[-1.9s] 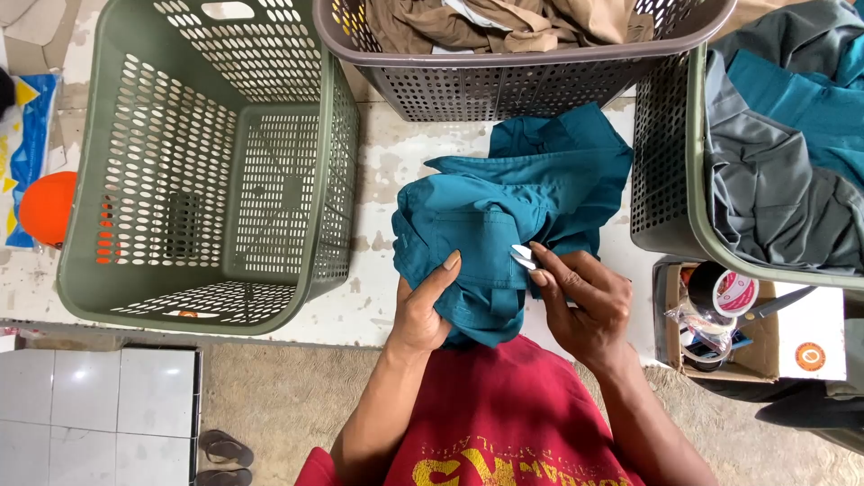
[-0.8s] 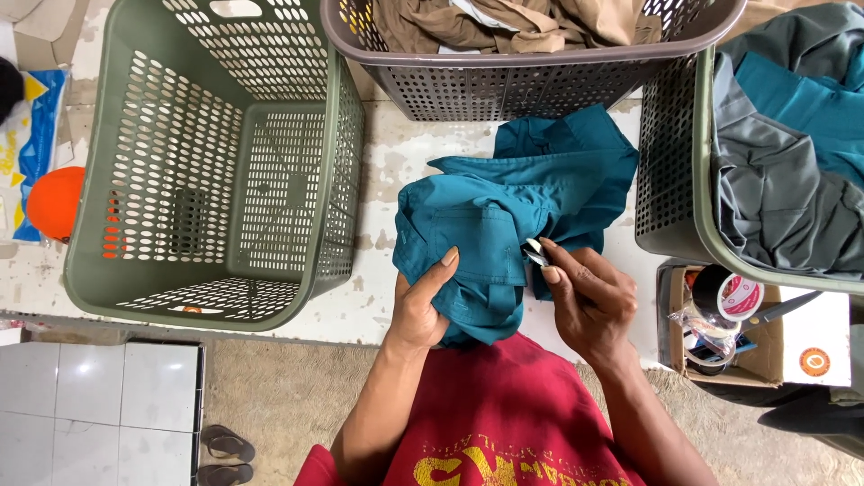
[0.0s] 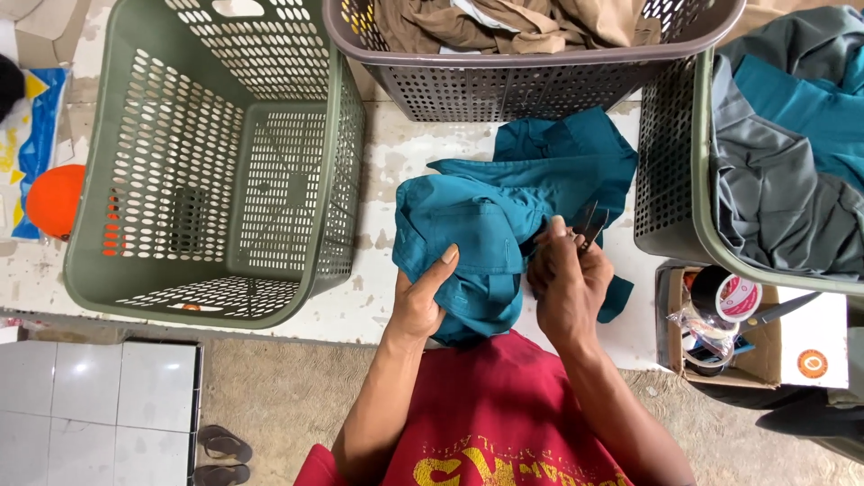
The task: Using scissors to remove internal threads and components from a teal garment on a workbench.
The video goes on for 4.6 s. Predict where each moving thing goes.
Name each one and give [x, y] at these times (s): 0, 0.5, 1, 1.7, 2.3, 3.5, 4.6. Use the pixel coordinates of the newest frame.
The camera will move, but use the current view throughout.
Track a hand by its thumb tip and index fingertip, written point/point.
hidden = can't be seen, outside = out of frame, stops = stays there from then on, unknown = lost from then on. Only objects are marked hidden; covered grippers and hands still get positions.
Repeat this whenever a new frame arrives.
teal shirt: [505, 216] [506, 219] [504, 218] [501, 214] [502, 212] [501, 210] [486, 195]
thread snips: [589, 234] [556, 272] [558, 293] [608, 242] [548, 261] [534, 262] [565, 215]
left hand: [445, 255]/[438, 217] [447, 258]/[441, 218] [440, 269]/[439, 229] [444, 268]/[443, 233] [458, 275]/[464, 246] [467, 266]/[469, 248] [442, 253]/[447, 194]
right hand: [559, 223]/[538, 246] [517, 233]/[515, 238] [507, 268]/[525, 236] [570, 220]/[546, 243] [557, 274]/[552, 240] [541, 267]/[535, 247] [528, 220]/[541, 243]

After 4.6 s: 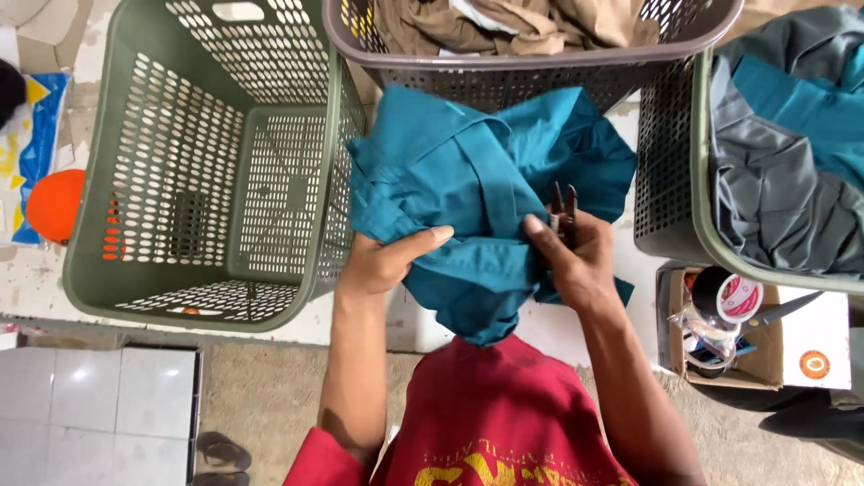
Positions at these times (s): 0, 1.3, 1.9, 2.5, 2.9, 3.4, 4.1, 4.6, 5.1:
teal shirt: [486, 196] [517, 218] [520, 213] [521, 225] [508, 224] [501, 219] [504, 222] [507, 223] [509, 230]
thread snips: [564, 216] [602, 193] [709, 151] [614, 149] [604, 150] [608, 225] [611, 265] [620, 260] [657, 310]
left hand: [442, 253]/[447, 194] [464, 217]/[456, 200] [406, 250]/[419, 217] [468, 245]/[490, 233] [428, 256]/[445, 223] [411, 257]/[420, 219] [412, 278]/[434, 234] [443, 290]/[449, 274] [442, 316]/[446, 331]
right hand: [528, 221]/[540, 244] [566, 180]/[570, 221] [671, 131]/[676, 182] [582, 144]/[582, 180] [578, 142]/[568, 172] [548, 230]/[579, 240] [557, 263]/[604, 285] [534, 261]/[587, 284] [535, 293]/[605, 309]

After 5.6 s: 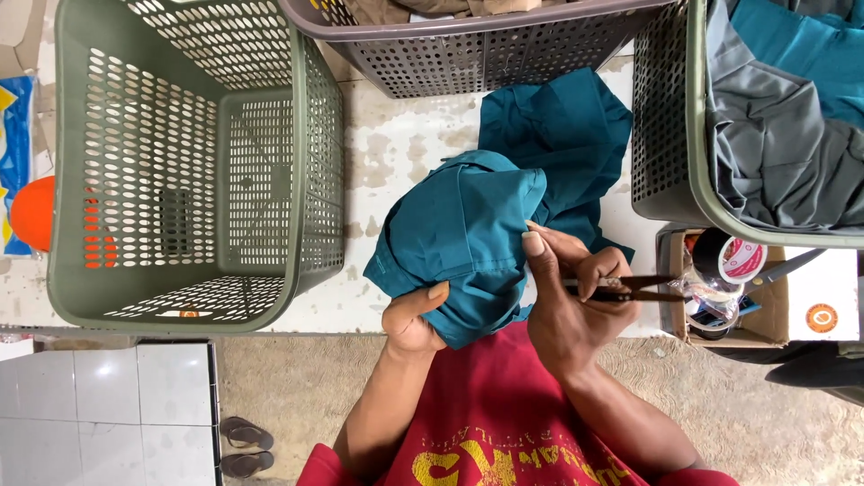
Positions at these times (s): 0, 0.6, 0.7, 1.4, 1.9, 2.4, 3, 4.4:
thread snips: [629, 288] [577, 266] [547, 256] [529, 272] [535, 264] [528, 253] [533, 258] [519, 265]
left hand: [440, 289]/[449, 243] [412, 290]/[415, 241] [410, 289]/[416, 242] [400, 284]/[415, 245] [402, 277]/[423, 239] [487, 262]/[486, 244] [467, 244]/[466, 222] [457, 248]/[450, 224]
right hand: [522, 237]/[567, 292] [588, 262]/[551, 239] [561, 267]/[545, 226] [532, 276]/[514, 247] [537, 262]/[517, 239] [477, 261]/[483, 257] [556, 269]/[531, 230] [526, 270]/[514, 255]

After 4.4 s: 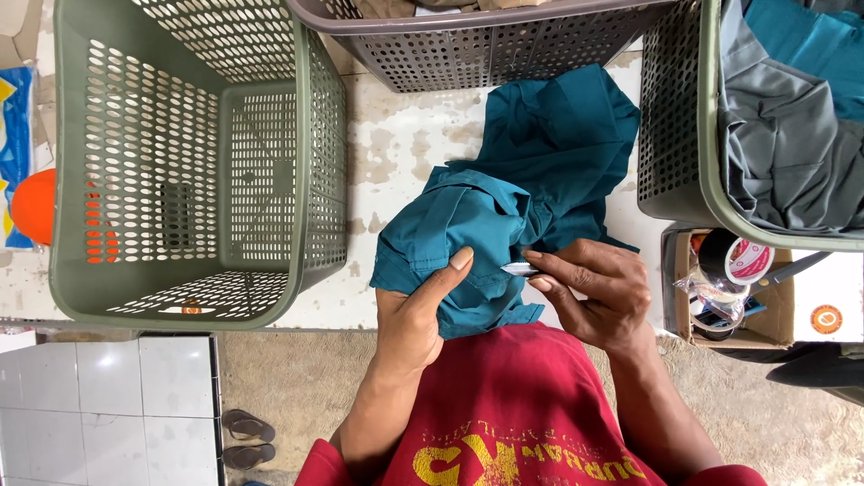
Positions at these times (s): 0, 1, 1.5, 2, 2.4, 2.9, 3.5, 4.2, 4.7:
thread snips: [528, 270] [525, 270] [538, 264] [538, 243] [566, 250] [551, 303] [573, 265] [528, 264] [529, 262]
left hand: [466, 253]/[459, 229] [463, 253]/[452, 228] [459, 252]/[448, 225] [429, 236]/[432, 205] [477, 268]/[460, 224] [482, 261]/[468, 230] [474, 256]/[460, 226] [481, 259]/[467, 232] [477, 258]/[465, 231]
right hand: [536, 275]/[524, 260] [532, 276]/[520, 263] [544, 273]/[533, 249] [493, 268]/[506, 219] [511, 258]/[517, 238] [500, 257]/[498, 247] [592, 280]/[550, 230] [534, 271]/[530, 250] [538, 267]/[529, 249]

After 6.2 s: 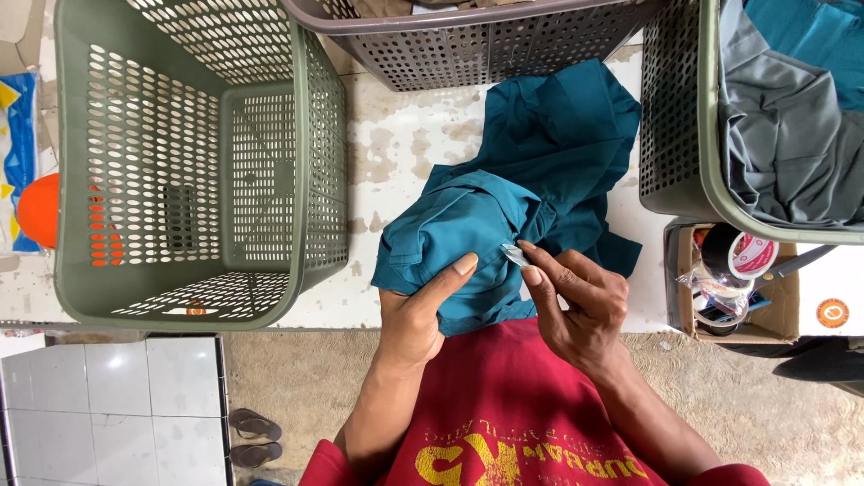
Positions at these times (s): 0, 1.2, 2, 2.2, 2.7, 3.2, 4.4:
thread snips: [522, 259] [576, 231] [555, 252] [538, 265] [562, 228] [633, 141] [609, 149]
left hand: [475, 256]/[461, 230] [446, 263]/[429, 228] [427, 268]/[427, 230] [434, 288]/[433, 251] [418, 286]/[420, 267] [456, 238]/[459, 202] [389, 193]/[390, 180]
right hand: [529, 265]/[520, 248] [532, 230]/[526, 254] [492, 266]/[519, 225] [509, 249]/[508, 220] [534, 220]/[526, 228] [586, 151]/[584, 157] [556, 168]/[554, 193]

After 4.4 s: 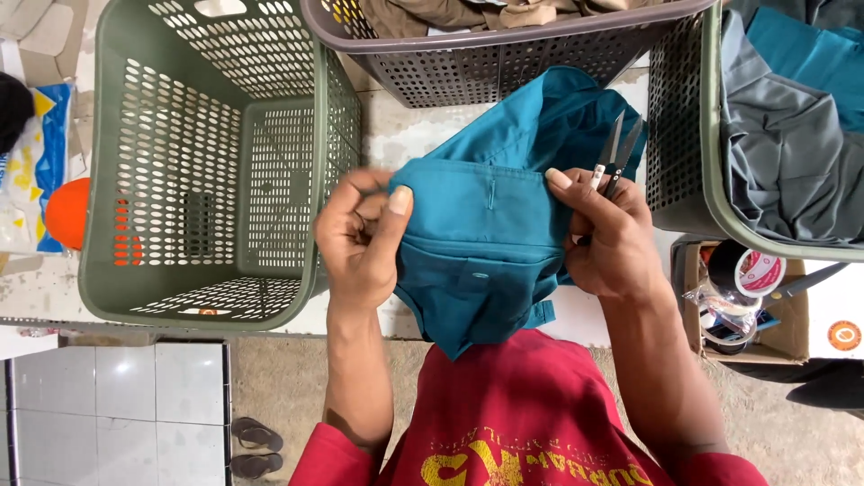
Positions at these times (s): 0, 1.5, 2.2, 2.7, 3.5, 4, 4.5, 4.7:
teal shirt: [502, 209] [525, 203] stops
thread snips: [612, 159] [559, 288] [555, 288] [554, 287] [555, 290] [558, 288] [550, 284] [550, 286]
left hand: [401, 195]/[403, 184] [454, 266]/[488, 276] [455, 270]/[484, 273] [447, 271]/[483, 276] [455, 272]/[485, 277] [461, 270]/[486, 276] stops
right hand: [561, 177]/[559, 200] [559, 305]/[546, 275] [558, 297]/[543, 273] [558, 296]/[543, 272] [555, 302]/[543, 276] [554, 302]/[547, 276] [552, 297]/[539, 270] [552, 299]/[539, 272]

